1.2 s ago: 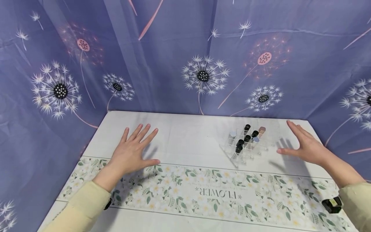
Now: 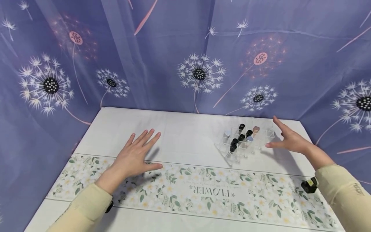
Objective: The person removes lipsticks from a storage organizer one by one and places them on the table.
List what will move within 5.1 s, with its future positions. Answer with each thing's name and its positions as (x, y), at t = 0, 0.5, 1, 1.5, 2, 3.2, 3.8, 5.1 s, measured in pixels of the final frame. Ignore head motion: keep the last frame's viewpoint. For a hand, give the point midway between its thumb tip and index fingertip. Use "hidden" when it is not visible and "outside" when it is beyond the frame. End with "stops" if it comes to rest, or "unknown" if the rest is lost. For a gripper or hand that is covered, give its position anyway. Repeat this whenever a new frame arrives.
clear plastic lipstick organizer: (242, 144) (242, 144) (242, 144) (242, 144) (239, 145) (234, 147) (233, 147) (226, 149)
black lipstick: (233, 148) (233, 148) (233, 148) (231, 149) (225, 148) (213, 148) (212, 148) (202, 147)
silver lipstick: (226, 137) (226, 137) (226, 137) (225, 137) (221, 136) (213, 136) (214, 136) (206, 135)
black lipstick: (235, 142) (235, 142) (235, 142) (234, 143) (228, 142) (217, 143) (217, 143) (208, 142)
right hand: (272, 130) (269, 130) (268, 131) (269, 132) (267, 136) (263, 144) (264, 141) (253, 149)

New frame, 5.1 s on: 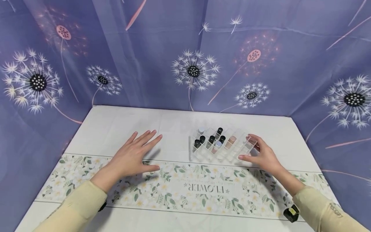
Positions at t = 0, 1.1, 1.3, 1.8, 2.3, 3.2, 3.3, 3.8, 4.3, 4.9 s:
clear plastic lipstick organizer: (221, 146) (203, 143) (200, 142) (196, 141) stops
black lipstick: (197, 144) (178, 140) (175, 140) (171, 138) (171, 138) (171, 138) (171, 138) (171, 138) (170, 135) (165, 131)
silver lipstick: (201, 133) (183, 129) (180, 128) (177, 127) stops
black lipstick: (202, 140) (183, 136) (180, 136) (177, 135) stops
right hand: (247, 145) (228, 142) (225, 142) (221, 140) stops

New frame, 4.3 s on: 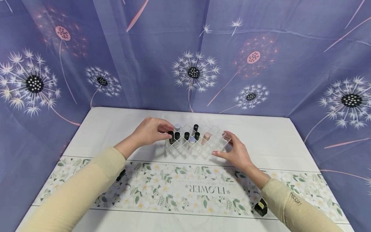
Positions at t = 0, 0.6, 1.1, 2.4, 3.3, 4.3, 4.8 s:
black lipstick: (171, 137) (166, 133) (155, 137) (141, 162) (139, 166) stops
left hand: (175, 133) (169, 128) (158, 133) (144, 157) (141, 163) (145, 151) (154, 137)

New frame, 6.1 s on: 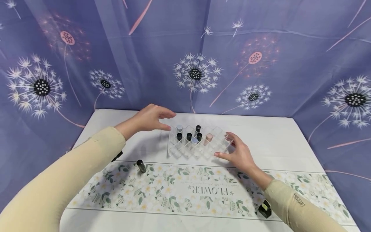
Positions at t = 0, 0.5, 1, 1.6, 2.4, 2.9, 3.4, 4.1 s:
left hand: (175, 122) (181, 122) (182, 124) (183, 127) (183, 128) (183, 125) (183, 121) (177, 120)

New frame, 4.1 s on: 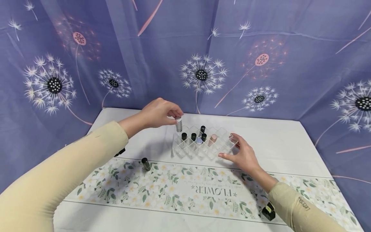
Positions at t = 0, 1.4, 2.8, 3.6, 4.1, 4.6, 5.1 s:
silver lipstick: (179, 125) (163, 155) (161, 163) stops
left hand: (182, 120) (166, 151) (165, 161) (170, 154) (177, 141) (182, 134) (186, 132)

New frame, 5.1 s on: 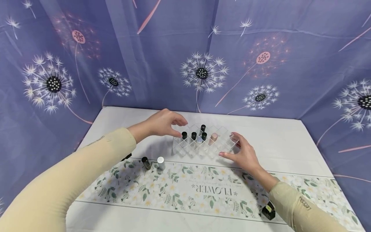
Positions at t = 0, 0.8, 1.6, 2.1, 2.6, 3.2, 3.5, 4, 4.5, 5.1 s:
black lipstick: (184, 136) (184, 136) (185, 136) (184, 136) (185, 134) (184, 132) (184, 133) (182, 139) (177, 150) (176, 159)
left hand: (186, 131) (187, 134) (189, 135) (188, 135) (188, 132) (188, 128) (187, 129) (186, 134) (181, 147) (181, 156)

